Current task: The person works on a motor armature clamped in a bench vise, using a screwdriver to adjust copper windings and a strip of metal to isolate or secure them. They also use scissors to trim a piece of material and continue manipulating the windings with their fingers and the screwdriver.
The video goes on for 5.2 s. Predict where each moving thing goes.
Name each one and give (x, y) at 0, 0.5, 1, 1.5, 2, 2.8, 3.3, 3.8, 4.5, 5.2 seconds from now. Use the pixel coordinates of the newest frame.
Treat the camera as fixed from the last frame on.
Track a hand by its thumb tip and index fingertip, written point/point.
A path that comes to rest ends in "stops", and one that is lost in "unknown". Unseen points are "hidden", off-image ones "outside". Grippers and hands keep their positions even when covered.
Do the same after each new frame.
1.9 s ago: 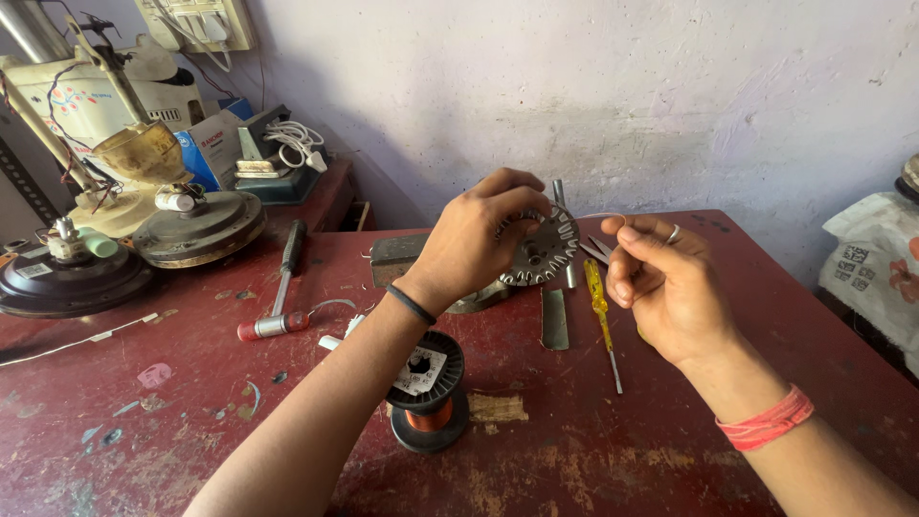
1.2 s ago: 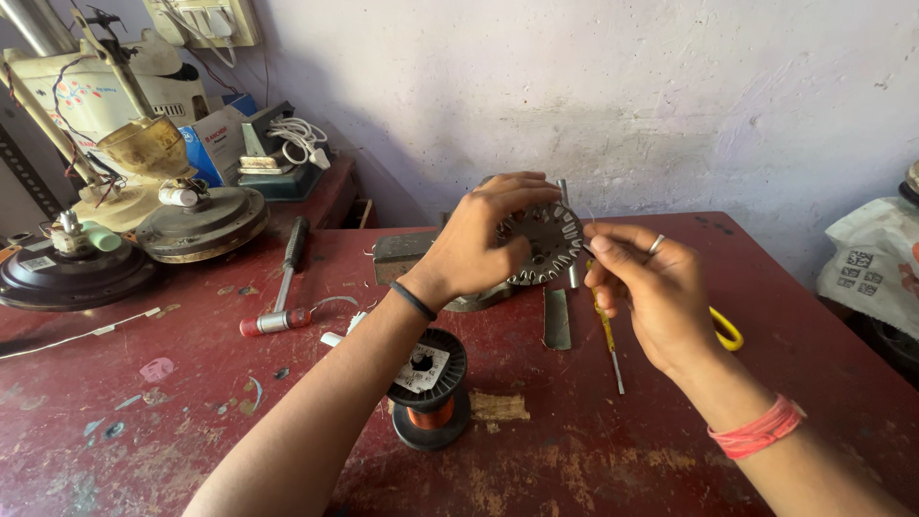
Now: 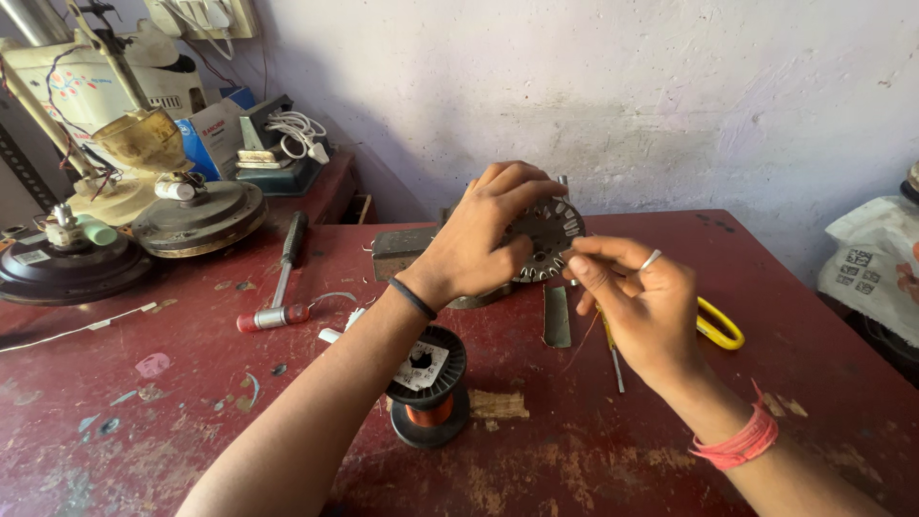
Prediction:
thin copper wire: (580, 273) (565, 275) (563, 274) (566, 286) (570, 289) (580, 286) (587, 276) (594, 274) stops
left hand: (514, 248)/(563, 188) (511, 240)/(554, 188) (509, 225)/(529, 191) (517, 209)/(523, 196) (541, 218)/(529, 196) (532, 230)/(538, 199) (545, 270)/(564, 262) (544, 270)/(563, 264) (549, 270)/(569, 263) (560, 268)/(570, 260)
right hand: (579, 266)/(574, 245) (561, 281)/(545, 250) (563, 281)/(550, 246) (573, 292)/(552, 264) (578, 292)/(559, 295) (590, 287)/(578, 295) (604, 277)/(589, 286) (612, 274)/(596, 280) stops

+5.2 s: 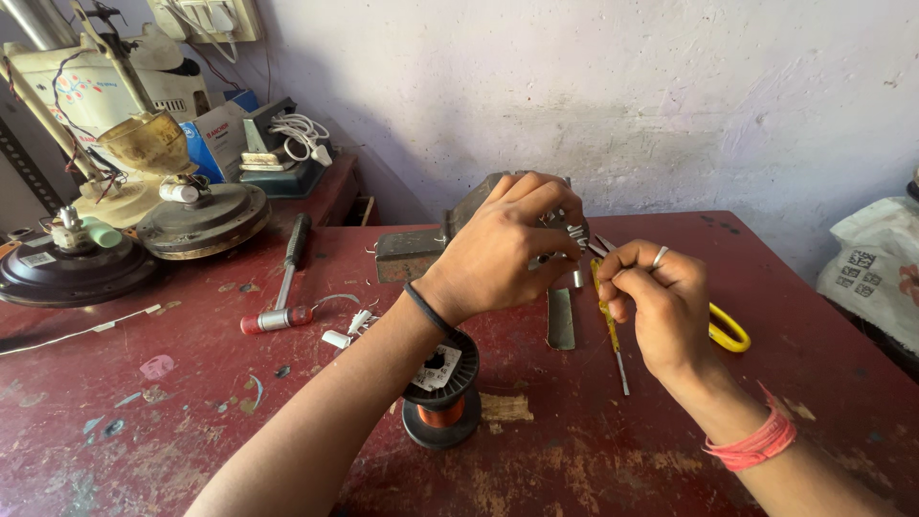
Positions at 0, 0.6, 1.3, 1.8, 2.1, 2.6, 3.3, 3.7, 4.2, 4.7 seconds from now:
thin copper wire: (600, 273) (598, 272) (596, 272) (608, 265) (633, 260) (622, 250) (626, 263) (597, 249) (596, 251) (608, 253)
left hand: (564, 270)/(573, 262) (559, 270)/(582, 260) (563, 267)/(572, 261) (550, 251)/(577, 234) (534, 244)/(559, 238) (521, 245)/(557, 219) (523, 243)/(577, 184) (523, 238)/(565, 188) (527, 245)/(566, 231) (543, 217)/(539, 158)
right hand: (619, 273)/(604, 281) (617, 273)/(602, 281) (614, 275)/(599, 282) (630, 268)/(611, 271) (658, 257)/(646, 256) (641, 250)/(630, 233) (649, 258)/(630, 248) (606, 254)/(594, 233) (607, 256)/(604, 228) (627, 253)/(617, 242)

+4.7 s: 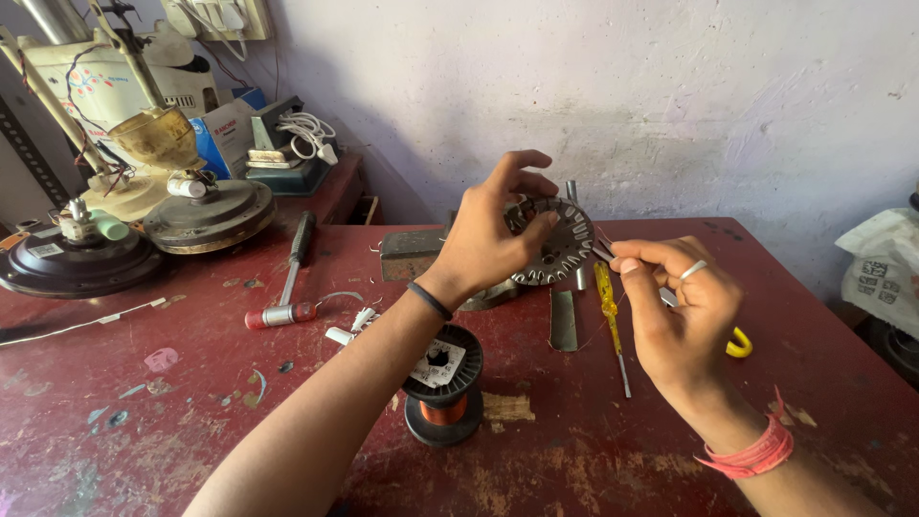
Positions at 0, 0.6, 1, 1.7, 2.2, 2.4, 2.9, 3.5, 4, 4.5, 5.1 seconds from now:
thin copper wire: (612, 256) (634, 271) (640, 290) (621, 270) (578, 266) (576, 273) (586, 287) (615, 246) (612, 249) (599, 253) (592, 275)
left hand: (548, 219)/(545, 160) (544, 227)/(546, 171) (554, 211)/(545, 177) (523, 211)/(542, 173) (523, 208)/(541, 176) (535, 214)/(542, 180) (549, 222)/(545, 186) (552, 222)/(562, 197) (534, 236)/(574, 226) (532, 233)/(564, 213) (541, 215)/(535, 181)
right hand: (631, 256)/(621, 245) (663, 262)/(641, 259) (667, 283)/(648, 283) (632, 264)/(625, 267) (583, 274)/(582, 264) (582, 282)/(581, 268) (600, 291)/(593, 286) (630, 248)/(631, 239) (627, 255)/(615, 244) (609, 261)/(607, 241) (611, 272)/(596, 271)

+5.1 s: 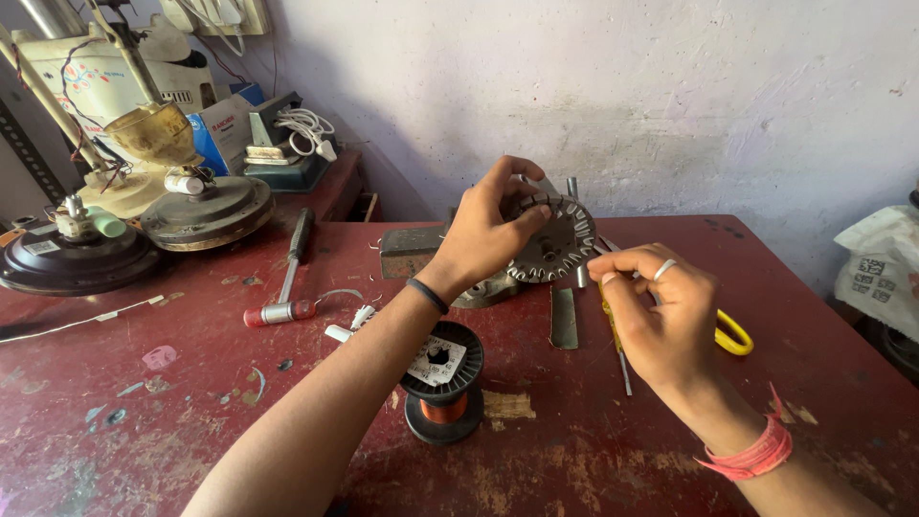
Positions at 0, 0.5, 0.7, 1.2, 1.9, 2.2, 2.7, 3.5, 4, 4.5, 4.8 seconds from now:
thin copper wire: (593, 273) (604, 295) (613, 291) (606, 243) (577, 250) (576, 254) (577, 266) (578, 269) (579, 269) (588, 264) (568, 273)
left hand: (542, 212)/(536, 178) (539, 211)/(540, 175) (554, 223)/(546, 182) (546, 225)/(551, 218) (554, 222)/(575, 179) (553, 224)/(567, 178) (535, 233)/(561, 181) (524, 226)/(554, 185) (527, 220)/(545, 194) (522, 210)/(545, 194) (525, 213)/(550, 202)
right hand: (613, 270)/(597, 268) (625, 283)/(609, 297) (638, 278)/(618, 290) (617, 248)/(616, 210) (574, 276)/(577, 231) (577, 276)/(582, 235) (584, 281)/(575, 235) (585, 285)/(565, 248) (589, 274)/(582, 261) (600, 273)/(589, 260) (573, 285)/(565, 257)

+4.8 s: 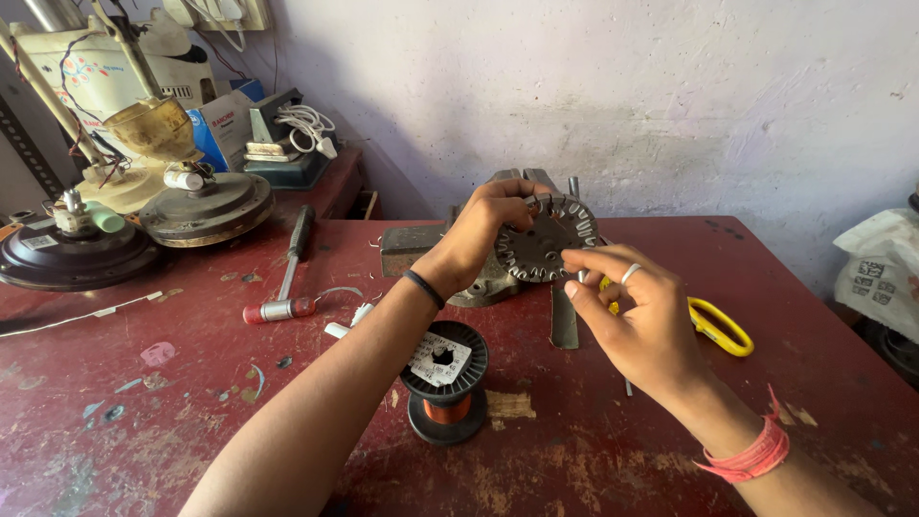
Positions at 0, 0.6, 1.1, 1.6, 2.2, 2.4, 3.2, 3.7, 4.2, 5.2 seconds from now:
thin copper wire: (569, 273) (573, 271) (560, 276) (568, 272) (588, 278) (589, 282) (588, 298) (595, 295) (625, 286) (602, 271)
left hand: (526, 213)/(551, 202) (524, 218)/(555, 199) (523, 216)/(552, 198) (525, 206)/(532, 211) (524, 206)/(531, 211) (531, 206)/(534, 206) (550, 220)/(541, 197) (554, 218)/(537, 209) (558, 228)/(559, 184) (555, 221)/(539, 180)
right hand: (574, 285)/(566, 257) (578, 279)/(571, 255) (555, 297)/(555, 252) (572, 284)/(568, 258) (606, 278)/(590, 270) (604, 277)/(593, 282) (603, 294)/(598, 315) (610, 296)/(611, 320) (645, 279)/(625, 294) (615, 272)/(615, 269)

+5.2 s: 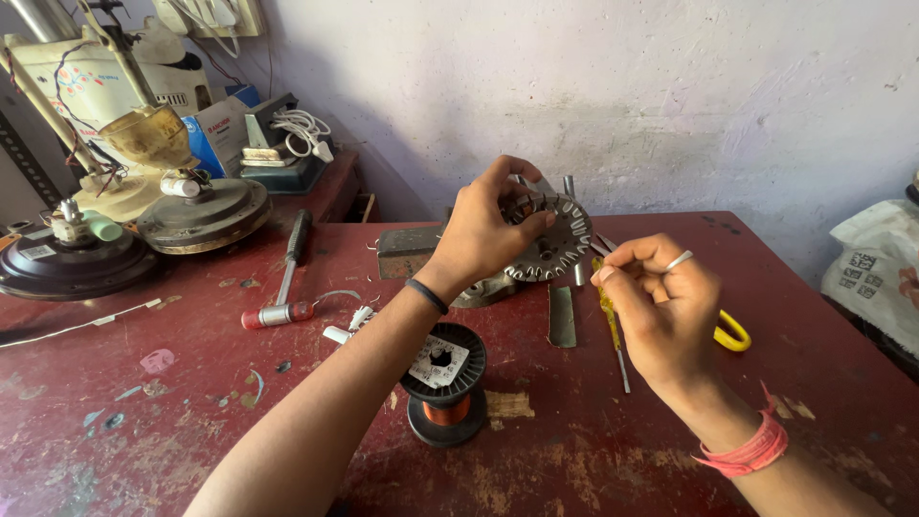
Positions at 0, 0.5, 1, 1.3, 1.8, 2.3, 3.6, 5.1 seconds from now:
thin copper wire: (599, 269) (605, 253) (583, 248) (571, 251) (565, 255) (557, 258) (548, 266) (574, 352)
left hand: (551, 220)/(534, 179) (549, 214)/(537, 181) (548, 214)/(563, 206) (530, 233)/(583, 228) (521, 229)/(577, 204) (519, 226)/(555, 186) (536, 234)/(578, 185) (514, 188)/(526, 172)
right hand: (612, 270)/(611, 267) (617, 256)/(628, 250) (581, 266)/(591, 233) (564, 277)/(573, 237) (557, 283)/(566, 242) (550, 293)/(556, 245) (542, 297)/(544, 254) (560, 373)/(572, 364)

